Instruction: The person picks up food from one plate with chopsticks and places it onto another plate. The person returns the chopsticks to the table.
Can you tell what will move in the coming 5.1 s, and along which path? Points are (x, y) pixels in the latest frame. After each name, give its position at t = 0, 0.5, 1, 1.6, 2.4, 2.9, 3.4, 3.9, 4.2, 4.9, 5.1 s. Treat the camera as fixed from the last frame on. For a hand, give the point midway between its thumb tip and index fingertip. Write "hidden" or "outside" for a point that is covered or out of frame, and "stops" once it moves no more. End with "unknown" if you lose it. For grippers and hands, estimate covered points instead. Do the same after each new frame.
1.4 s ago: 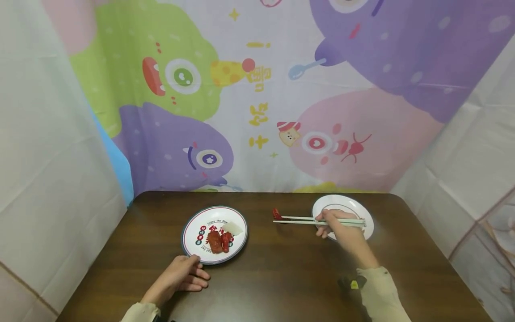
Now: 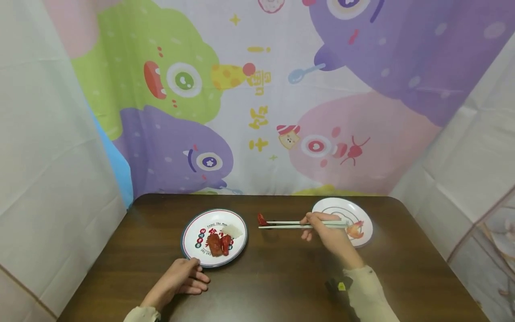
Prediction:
pale green chopsticks: (304, 224) (304, 224) (293, 224) (288, 228) (278, 229) (276, 227) (274, 221) (270, 218) (268, 219) stops
dark red octopus tentacle: (262, 220) (261, 220) (253, 222) (247, 228) (240, 231) (238, 229) (238, 220) (235, 216) stops
right hand: (299, 217) (299, 216) (288, 218) (281, 221) (272, 223) (270, 221) (267, 216) (264, 214) (261, 214) stops

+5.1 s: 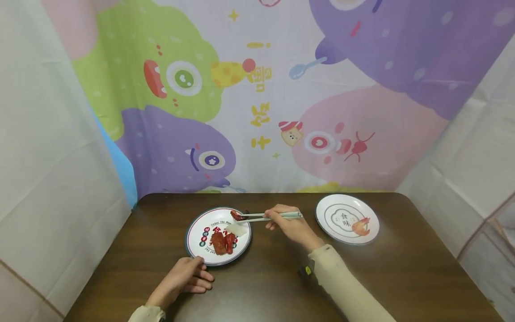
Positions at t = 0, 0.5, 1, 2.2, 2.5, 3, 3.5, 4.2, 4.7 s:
pale green chopsticks: (269, 216) (266, 218) (265, 218) (296, 220) (311, 220) (338, 221) (359, 224) (381, 229) (387, 230)
right hand: (262, 213) (259, 214) (257, 216) (289, 216) (305, 214) (330, 215) (348, 217) (369, 223) (372, 223)

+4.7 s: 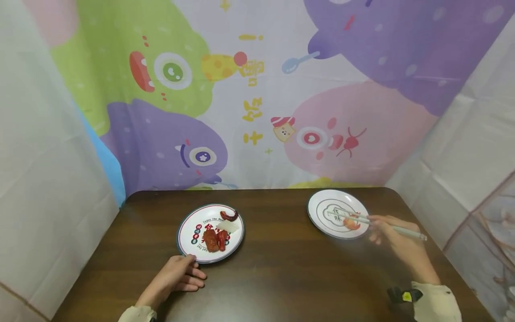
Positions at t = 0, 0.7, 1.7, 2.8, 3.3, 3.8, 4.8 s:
pale green chopsticks: (377, 224) (392, 230) (396, 236) (386, 230) (392, 232) (392, 236) (373, 234)
orange shrimp: (352, 223) (352, 222) (351, 221) (343, 221) (344, 224) (341, 226) (327, 220)
right hand: (363, 217) (375, 220) (381, 226) (372, 221) (379, 223) (379, 226) (361, 224)

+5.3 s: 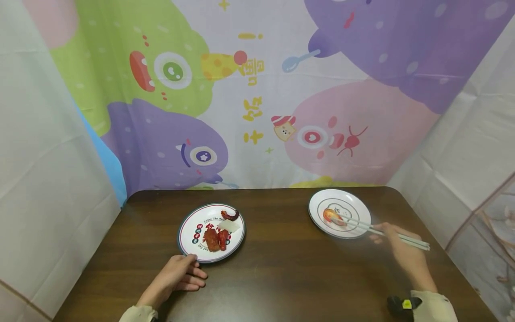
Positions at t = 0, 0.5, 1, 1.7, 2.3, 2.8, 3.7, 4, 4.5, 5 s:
pale green chopsticks: (382, 233) (386, 231) (392, 229) (397, 225) (396, 223) (386, 220) (378, 219) (372, 218) (368, 216) (365, 215)
orange shrimp: (332, 216) (332, 216) (334, 216) (336, 216) (335, 215) (326, 214) (320, 213) (317, 214) (312, 214) (309, 214)
right hand: (371, 222) (374, 221) (379, 220) (382, 217) (380, 214) (371, 213) (366, 210) (362, 210) (358, 207) (355, 206)

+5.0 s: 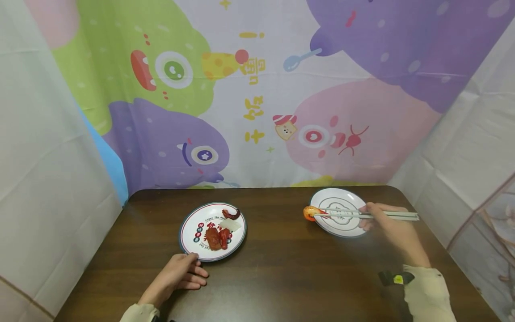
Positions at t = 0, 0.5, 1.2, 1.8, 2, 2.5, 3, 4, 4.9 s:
pale green chopsticks: (366, 214) (361, 214) (357, 213) (353, 213) (352, 212) (349, 211) (345, 209) (336, 209) (328, 211)
orange shrimp: (311, 213) (306, 213) (303, 213) (300, 213) (299, 212) (296, 214) (292, 213) (285, 214) (277, 218)
right hand: (356, 206) (351, 206) (348, 205) (344, 204) (343, 203) (341, 203) (337, 201) (328, 201) (320, 204)

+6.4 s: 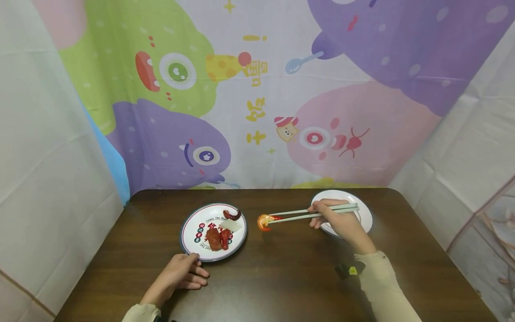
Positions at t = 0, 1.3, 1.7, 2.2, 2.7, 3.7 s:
pale green chopsticks: (314, 213) (305, 210) (298, 208) (289, 207) (284, 206) (271, 210)
orange shrimp: (265, 222) (258, 219) (250, 216) (243, 215) (237, 214) (228, 217)
right hand: (307, 205) (299, 202) (292, 200) (284, 199) (278, 199) (264, 201)

